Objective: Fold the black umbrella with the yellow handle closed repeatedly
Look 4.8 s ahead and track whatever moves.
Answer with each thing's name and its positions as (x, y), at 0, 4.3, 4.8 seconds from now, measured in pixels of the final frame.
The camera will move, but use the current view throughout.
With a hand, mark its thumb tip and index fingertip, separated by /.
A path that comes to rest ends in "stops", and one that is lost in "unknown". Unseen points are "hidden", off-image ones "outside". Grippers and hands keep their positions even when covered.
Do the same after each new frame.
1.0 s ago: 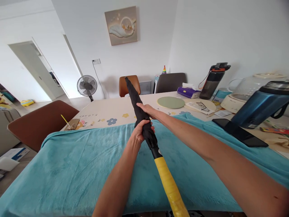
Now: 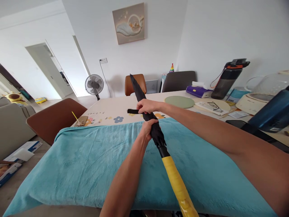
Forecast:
right hand: (141, 113)/(141, 112) (153, 115)/(152, 115) (152, 109)/(149, 114)

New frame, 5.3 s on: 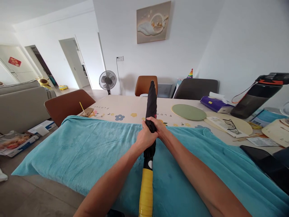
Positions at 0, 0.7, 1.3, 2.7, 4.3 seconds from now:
black umbrella with yellow handle: (151, 127) (156, 128) (148, 126) (141, 123) (118, 112)
left hand: (155, 133)/(146, 122) (151, 153)/(164, 162) (134, 143)/(144, 143) (126, 139)/(133, 137) (102, 122)/(100, 119)
right hand: (147, 118)/(147, 120) (155, 118)/(156, 117) unknown

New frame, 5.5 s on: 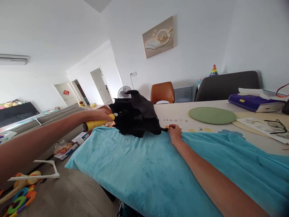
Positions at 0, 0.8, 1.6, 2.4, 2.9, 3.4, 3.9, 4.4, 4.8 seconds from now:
black umbrella with yellow handle: (129, 116) (136, 126) (144, 130) (150, 136) (151, 132) (152, 136) (151, 135) (152, 133) (154, 135)
left hand: (114, 120)/(110, 121) (122, 139)/(121, 142) (134, 156)/(133, 158) (160, 186)/(150, 191) (146, 141)/(149, 131) (150, 150)/(157, 146) (151, 153)/(157, 145) (151, 151)/(157, 144) (142, 137)/(146, 134)

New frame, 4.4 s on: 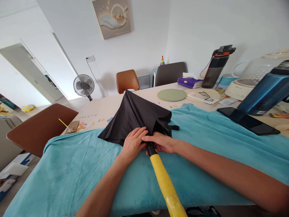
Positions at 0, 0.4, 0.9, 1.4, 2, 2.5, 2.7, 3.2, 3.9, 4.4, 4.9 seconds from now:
black umbrella with yellow handle: (142, 122) (144, 123) (152, 125) (151, 125) (147, 126) (148, 126) (148, 126) (147, 127) (148, 127) (149, 127) (153, 124)
left hand: (144, 141)/(149, 131) (132, 131)/(135, 125) (152, 118)/(153, 112) (130, 132)/(126, 139) (147, 144)/(145, 154) (149, 152)/(148, 157) (136, 156)/(136, 159) (139, 150)/(138, 158) (147, 147)/(148, 155) (149, 148)/(149, 152) (153, 133)/(154, 136)
right hand: (142, 138)/(142, 141) (143, 139)/(145, 141) (145, 141)/(147, 141) (145, 139)/(148, 139) (145, 138)/(146, 143) (148, 141)/(151, 142) (147, 141)/(150, 142) (147, 141)/(149, 142) (145, 141)/(148, 144) (146, 141)/(152, 146) (148, 142)/(149, 143)

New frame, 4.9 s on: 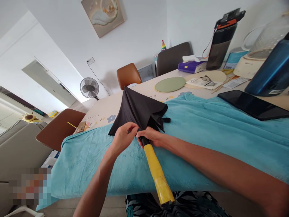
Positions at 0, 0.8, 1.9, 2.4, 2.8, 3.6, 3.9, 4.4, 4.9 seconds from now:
left hand: (137, 128)/(139, 130) (156, 100)/(161, 98) (124, 127)/(124, 115) (136, 123)/(146, 118) (128, 130)/(138, 123) (134, 130)/(140, 122) (134, 129)/(140, 122) (134, 129)/(139, 121) (136, 132)/(138, 121)
right hand: (137, 136)/(138, 137) (137, 138)/(139, 138) (136, 139)/(138, 137) (135, 138)/(137, 136) (139, 137)/(137, 135) (137, 132)/(135, 133) (138, 132)/(134, 133) (137, 129)/(131, 133) (135, 129)/(132, 133)

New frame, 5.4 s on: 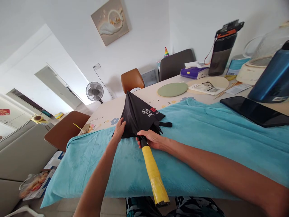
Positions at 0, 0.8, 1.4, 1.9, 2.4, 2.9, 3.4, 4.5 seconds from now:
black umbrella with yellow handle: (139, 123) (143, 122) (139, 115) (135, 125) (140, 122) (139, 123) (135, 125) (135, 127)
left hand: (126, 123)/(126, 118) (136, 137)/(135, 139) (132, 112)/(137, 114) unknown
right hand: (137, 134)/(138, 135) (140, 137)/(142, 136) (135, 134)/(136, 132) (133, 142)/(133, 142) (139, 139)/(139, 139) (136, 139)/(138, 141) (132, 143)/(136, 143) (136, 140)/(137, 144)

